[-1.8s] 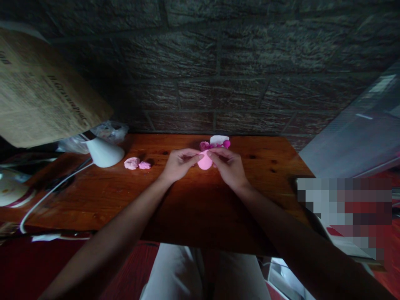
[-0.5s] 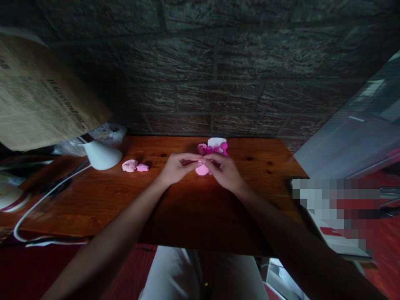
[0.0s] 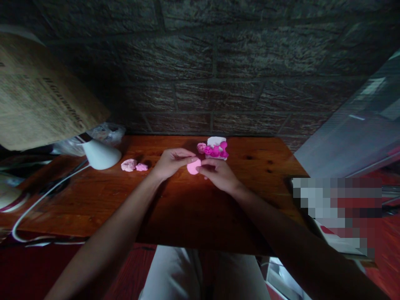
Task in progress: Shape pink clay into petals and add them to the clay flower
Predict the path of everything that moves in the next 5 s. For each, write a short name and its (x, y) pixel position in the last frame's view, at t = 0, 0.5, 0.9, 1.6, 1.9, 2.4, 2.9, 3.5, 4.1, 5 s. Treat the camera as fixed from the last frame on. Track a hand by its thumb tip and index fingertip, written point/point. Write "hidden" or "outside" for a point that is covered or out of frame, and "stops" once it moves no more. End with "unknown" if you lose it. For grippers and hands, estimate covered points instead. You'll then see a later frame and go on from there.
left hand: (198, 162)/(196, 158) (198, 161)/(199, 160) (199, 160)/(197, 167) (201, 161)/(198, 165) (200, 159)/(199, 164) (199, 160)/(196, 167) (198, 159)/(196, 158) (202, 161)/(200, 165) (200, 165)/(200, 165) (197, 163)/(197, 159)
right hand: (196, 170)/(195, 170) (195, 170)/(195, 170) (196, 170)/(195, 169) (196, 168)/(196, 168) (197, 167)/(196, 167) (199, 161)/(197, 160) (200, 160)/(199, 158) (201, 159)/(198, 161) (197, 164)/(196, 162) (199, 163)/(198, 162)

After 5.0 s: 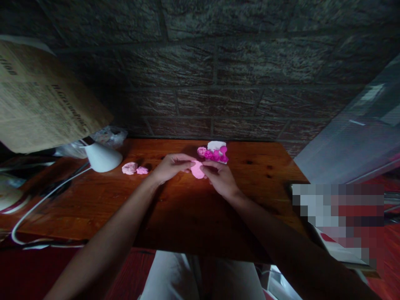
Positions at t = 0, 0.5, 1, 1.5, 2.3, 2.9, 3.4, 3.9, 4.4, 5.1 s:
left hand: (196, 166)/(197, 162) (197, 167)/(196, 166) (198, 168)/(197, 166) (197, 174)/(199, 169) (195, 169)/(196, 167) (197, 169)/(199, 166) (197, 168)/(197, 169) (199, 169)/(197, 173) (197, 163)/(189, 173) (199, 165)/(196, 174)
right hand: (199, 167)/(197, 166) (199, 167)/(198, 165) (199, 167)/(197, 166) (198, 170)/(194, 169) (198, 172)/(195, 172) (197, 172)/(194, 172) (195, 172)/(199, 180) (193, 173)/(197, 179) (194, 170)/(201, 177) (196, 167)/(200, 174)

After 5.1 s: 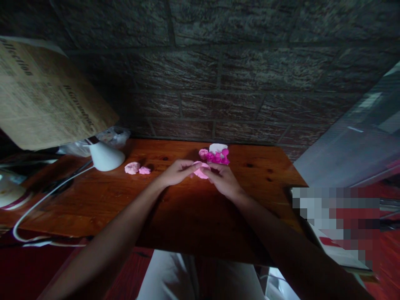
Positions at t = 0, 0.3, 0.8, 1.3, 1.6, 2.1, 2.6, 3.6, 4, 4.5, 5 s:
left hand: (202, 167)/(199, 175) (201, 167)/(198, 175) (203, 169)/(196, 177) (203, 168)/(200, 172) (202, 164)/(198, 170) (204, 169)/(200, 180) (204, 176)/(199, 183) (200, 168)/(194, 177) (200, 166)/(196, 175) (202, 168)/(194, 175) (204, 169)/(198, 175)
right hand: (199, 169)/(202, 176) (200, 167)/(199, 174) (203, 163)/(199, 166) (202, 164)/(201, 166) (199, 168)/(200, 173) (200, 164)/(201, 177) (200, 166)/(201, 178) (202, 164)/(201, 174) (202, 165)/(202, 174) (201, 166)/(201, 172) (206, 163)/(204, 164)

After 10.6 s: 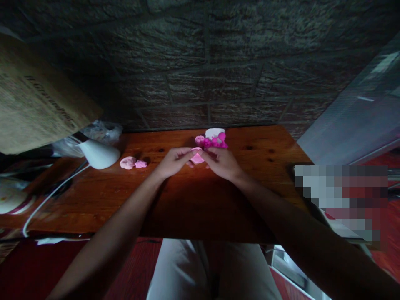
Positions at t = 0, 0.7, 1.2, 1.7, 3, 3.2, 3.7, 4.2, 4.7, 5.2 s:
flat pink clay disc: (198, 156) (198, 158) (194, 167) stops
small pink clay lump: (141, 164) (141, 164) (141, 164) (184, 154) (190, 154) (192, 158) (187, 158) (167, 149) (157, 158) (149, 159)
left hand: (200, 155)/(202, 159) (188, 150)/(188, 160) (149, 165)/(151, 165) (185, 160)/(187, 147) (189, 154)/(189, 149) (191, 158)/(192, 152) (192, 161)/(190, 156) (170, 150)/(169, 145) (160, 159)/(163, 157) (190, 166)/(193, 156)
right hand: (198, 153)/(200, 161) (196, 156)/(199, 167) (194, 166)/(201, 173) (197, 155)/(192, 152) (193, 159)/(190, 151) (194, 161)/(189, 155) (195, 155)/(192, 156) (196, 159)/(190, 158) (188, 169)/(185, 169) (190, 165)/(191, 158)

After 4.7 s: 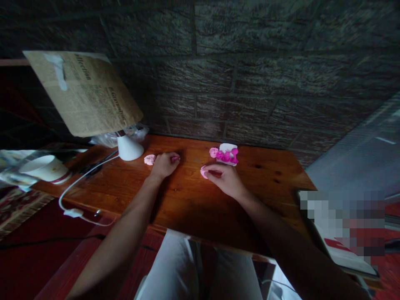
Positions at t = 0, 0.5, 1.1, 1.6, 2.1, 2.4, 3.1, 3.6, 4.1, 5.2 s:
left hand: (178, 160)/(180, 159) (205, 170)/(208, 162) (207, 170)/(208, 170) (204, 168)/(205, 161) (208, 174)/(208, 168) (208, 170)/(207, 168) (207, 167)/(205, 173) (208, 165)/(207, 173) (208, 162)/(203, 170) (207, 165)/(209, 165)
right hand: (203, 172)/(201, 172) (206, 168)/(207, 164) (206, 170)/(205, 166) (207, 168)/(206, 166) (209, 170)/(209, 168) (208, 170)/(208, 168) (207, 167)/(207, 171) (207, 165)/(213, 175) (205, 169)/(210, 176) (211, 163)/(207, 163)

